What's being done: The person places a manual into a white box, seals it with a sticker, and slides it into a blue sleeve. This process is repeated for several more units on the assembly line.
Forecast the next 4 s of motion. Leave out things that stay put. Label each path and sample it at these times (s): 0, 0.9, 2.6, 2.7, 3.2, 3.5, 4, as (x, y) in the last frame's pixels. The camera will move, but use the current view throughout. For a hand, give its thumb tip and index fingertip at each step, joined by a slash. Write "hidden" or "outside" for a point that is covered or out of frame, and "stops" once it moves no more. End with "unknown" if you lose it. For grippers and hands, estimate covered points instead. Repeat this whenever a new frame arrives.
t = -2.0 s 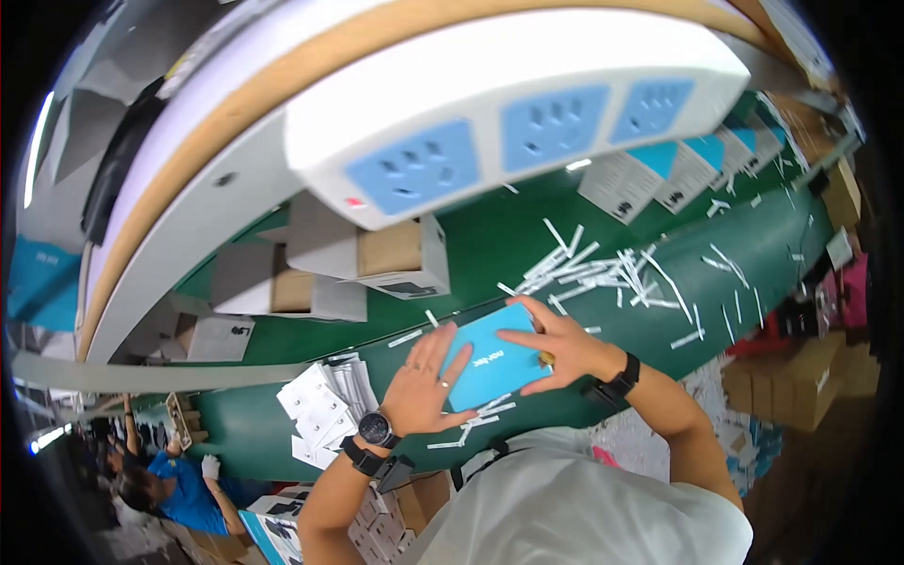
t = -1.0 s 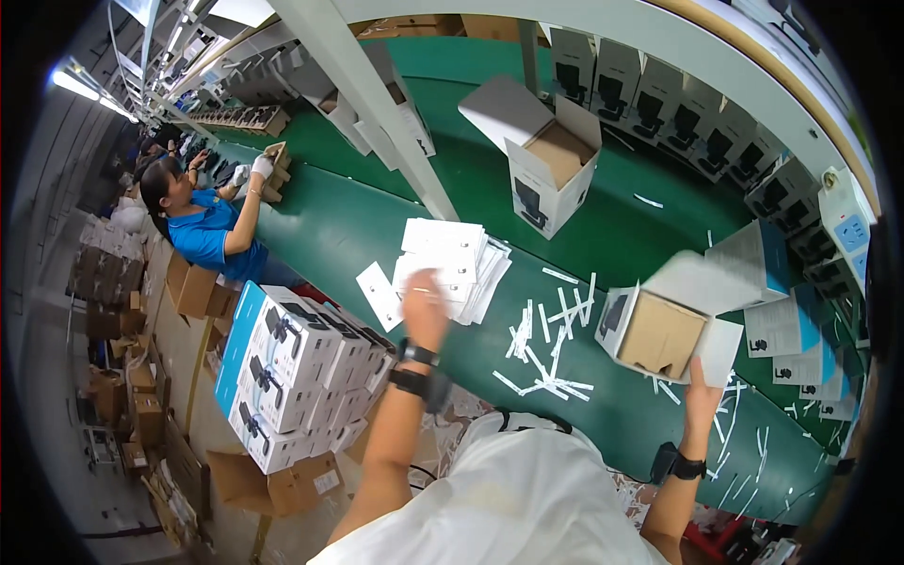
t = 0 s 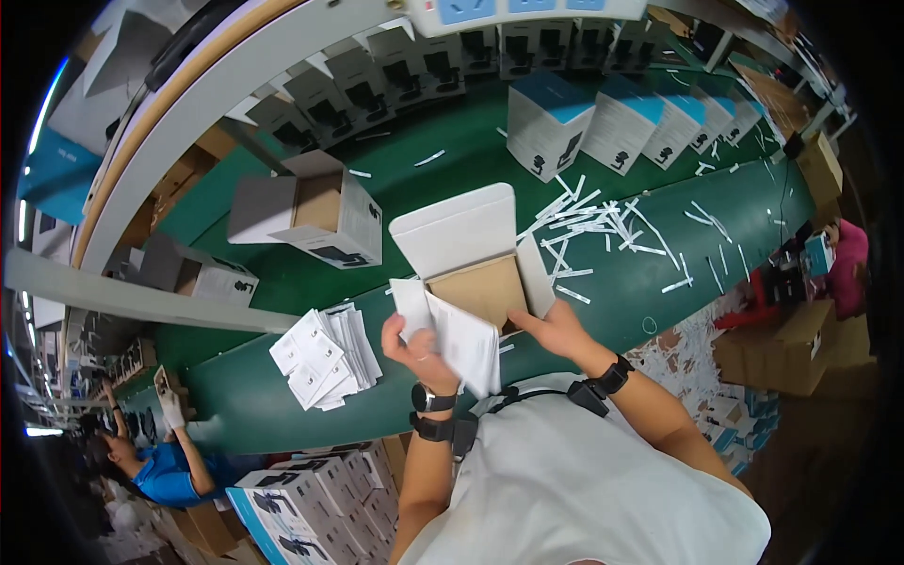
white product box with blue lid: (473, 287) (475, 294) (472, 297) (452, 310) (457, 317) (457, 312) (454, 306)
left hand: (435, 333)/(416, 320) (516, 345)/(495, 294) (532, 336)/(504, 286) (508, 346)/(489, 307) (481, 352)/(474, 337) (470, 339)/(428, 312) (466, 353)/(452, 323)
right hand: (510, 315)/(515, 289) (530, 325)/(516, 296) (530, 127)/(508, 162) (490, 261)/(481, 264) (477, 340)/(473, 322) (548, 235)/(549, 193) (526, 321)/(517, 303)

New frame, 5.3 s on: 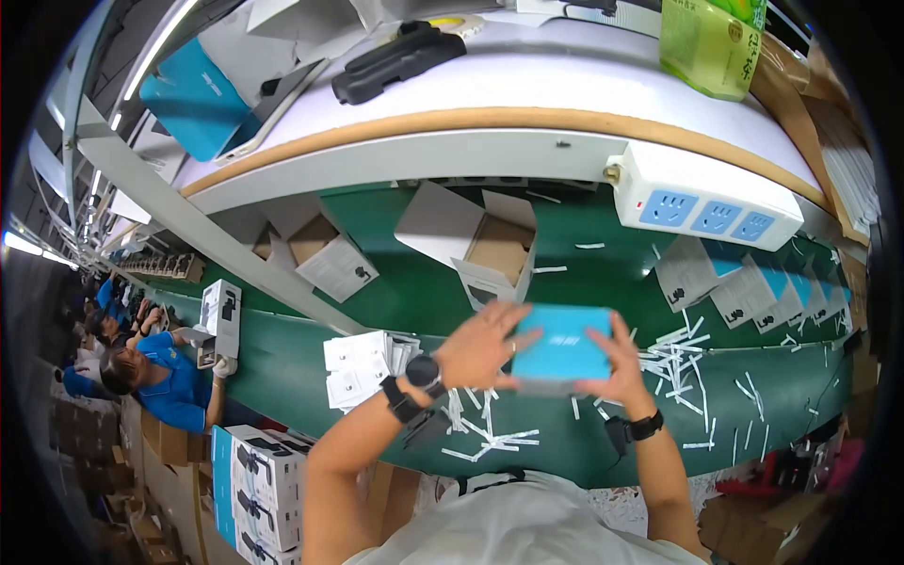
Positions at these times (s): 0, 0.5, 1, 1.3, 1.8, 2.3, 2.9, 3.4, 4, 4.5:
white product box with blue lid: (562, 349) (607, 258) (644, 287) stops
white product box with blue lid: (497, 257) (550, 326) (581, 343) (530, 353) (542, 352) stops
white folded paper manual: hidden hidden hidden (357, 366) (356, 378) (370, 362) (503, 330) (487, 337) (493, 345) hidden
left hand: (513, 374)/(535, 320) (528, 357)/(537, 350) (491, 359)/(486, 345) (362, 394)/(357, 366) (362, 402)/(362, 383) (382, 372)/(384, 361) (485, 339)/(485, 310) (486, 344)/(480, 315) (496, 346)/(490, 320) (544, 391)/(549, 351)
right hand: (575, 386)/(587, 335) (627, 301)/(648, 277) (629, 313)/(631, 313) (567, 374)/(579, 359) (562, 438)/(553, 432) (547, 449)/(539, 442) (544, 449)/(540, 450) (545, 425)/(544, 419) (562, 422)/(560, 414) (578, 362)/(577, 350)

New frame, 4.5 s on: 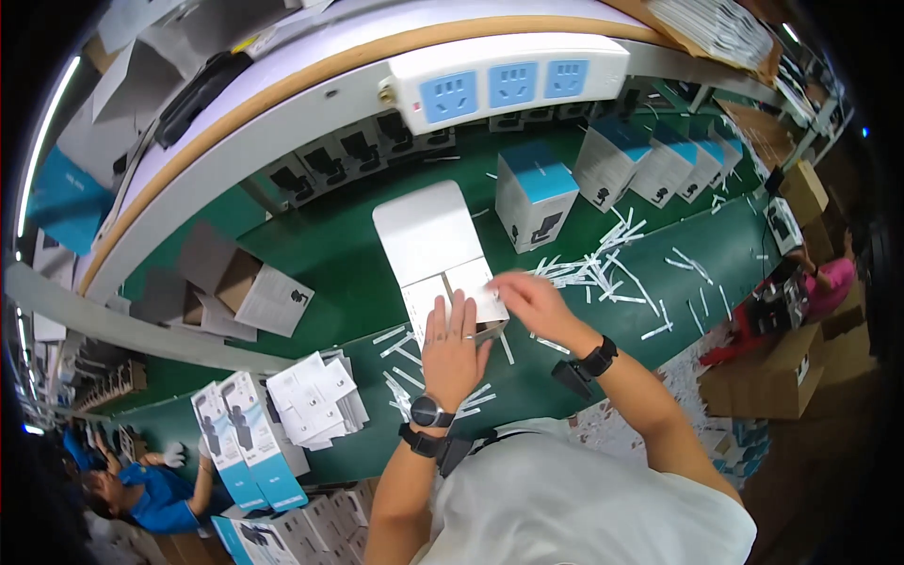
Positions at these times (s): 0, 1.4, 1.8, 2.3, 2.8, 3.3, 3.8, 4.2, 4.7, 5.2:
white product box with blue lid: (452, 301) (460, 323) (458, 327) (449, 337) (449, 328) (450, 332) (460, 330) (461, 319) (521, 188) (504, 202)
white product box with blue lid: (263, 294) (263, 294) (263, 294) (263, 294) (263, 294) (263, 294) (263, 294) (263, 294) (303, 284) (431, 335)
small yellow-handled tool: hidden (515, 241) (483, 326) (486, 330) (514, 363) (504, 380) hidden hidden hidden hidden
left hand: (480, 341)/(463, 299) (480, 364)/(481, 331) (461, 359)/(455, 336) (459, 368)/(433, 330) (447, 368)/(430, 338) (472, 371)/(473, 334) (467, 365)/(454, 317) (379, 353)/(360, 293) (299, 287)/(285, 263) (467, 377)/(471, 363)
right hand: (498, 297)/(493, 287) (523, 191)/(492, 224) (469, 337)/(469, 325) (472, 334)/(478, 329) (495, 365)/(492, 342) (504, 372)/(489, 355) (483, 367)/(476, 306) (487, 361)/(482, 306) (503, 212)/(526, 180) (466, 383)/(493, 306)

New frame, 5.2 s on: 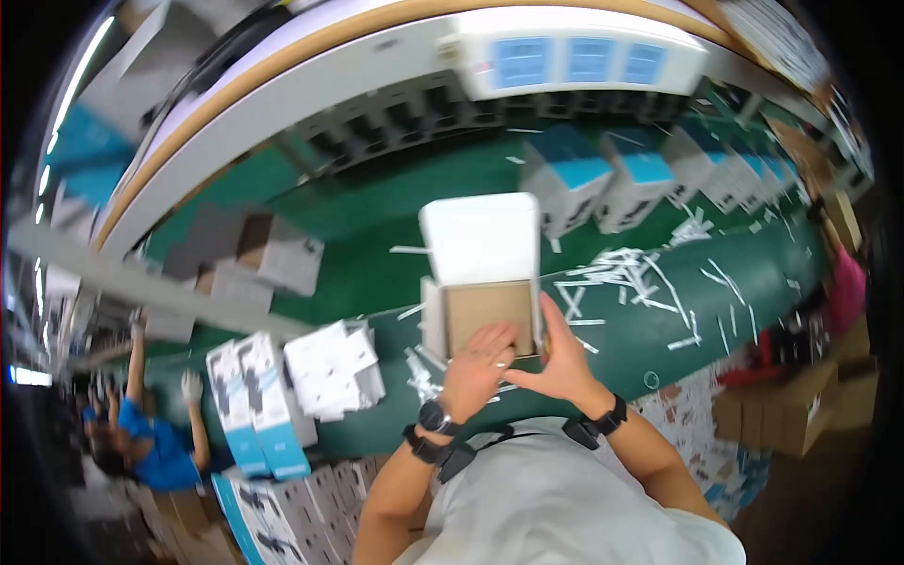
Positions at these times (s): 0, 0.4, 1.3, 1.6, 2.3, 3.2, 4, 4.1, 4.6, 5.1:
white product box with blue lid: (484, 314) (490, 325) (493, 317) (491, 324) (487, 330) (497, 330) (494, 334) (496, 334) (496, 333) (479, 335)
small yellow-handled tool: hidden hidden (592, 344) (551, 350) hidden (570, 327) (516, 325) hidden hidden hidden
left hand: (511, 363)/(517, 348) (386, 357)/(357, 329) (447, 335)/(426, 303) (452, 345)/(439, 320) (442, 357)/(425, 359) (510, 377)/(515, 335) (509, 379)/(511, 347) (510, 379)/(510, 353) (509, 376)/(515, 342) (474, 379)/(474, 358)
right hand: (510, 369)/(550, 292) (538, 344)/(556, 304) (573, 336)/(563, 325) (539, 357)/(523, 332) (538, 362)/(518, 344) (551, 328)/(553, 315) (495, 318)/(508, 317) (472, 313)/(482, 308) (521, 202)/(518, 202) (477, 358)/(485, 347)

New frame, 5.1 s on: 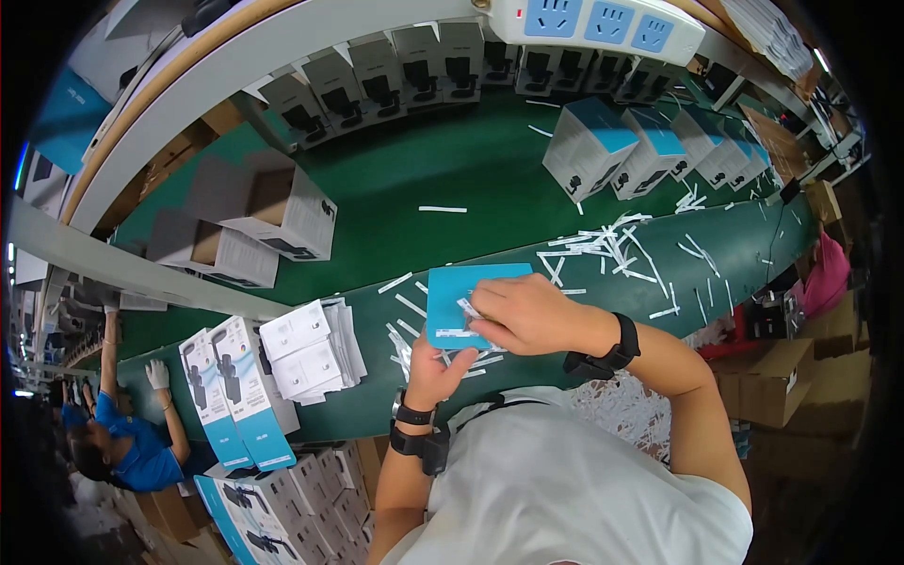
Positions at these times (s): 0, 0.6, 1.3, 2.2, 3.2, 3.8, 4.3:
white product box with blue lid: (477, 302) (474, 302) (460, 305) (455, 297) (484, 214) (533, 229) (541, 207)
left hand: (472, 351)/(471, 329) (461, 348)/(464, 330) (453, 344)/(442, 312) (438, 352)/(439, 318) (451, 280)/(442, 220) (498, 234)/(498, 179) (444, 234)/(440, 186)
right hand: (480, 325)/(486, 313) (461, 350)/(471, 334) (467, 350)/(467, 335) (503, 342)/(490, 322) (489, 266)/(491, 211) (507, 284)/(511, 226) (500, 230)/(509, 185)

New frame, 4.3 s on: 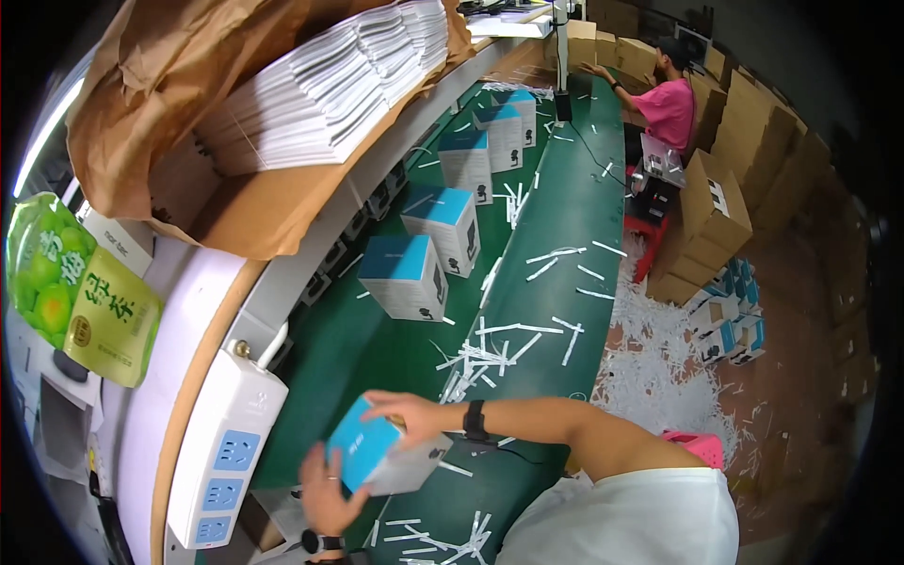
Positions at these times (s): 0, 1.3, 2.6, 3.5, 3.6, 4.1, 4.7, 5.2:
white product box with blue lid: (387, 446) hidden hidden (379, 316) stops
white product box with blue lid: (278, 517) (391, 502) (413, 549) (421, 528) (428, 529) (418, 535) (414, 534) (422, 534)
small yellow-handled tool: hidden hidden (506, 469) (459, 517) (458, 510) (449, 479) (415, 472) (379, 463)
left hand: (363, 491)/(326, 461) (426, 546)/(420, 541) outside (404, 550)/(369, 551) (421, 553)/(383, 555) (466, 532)/(441, 518) (468, 527)/(450, 518) (462, 536)/(442, 522)
right hand: (392, 454)/(363, 417) (439, 483)/(429, 455) (498, 492)/(490, 480) (454, 532)/(432, 511) (462, 543)/(439, 518) (442, 484)/(441, 475) (398, 532)/(393, 520) (352, 482)/(349, 468)

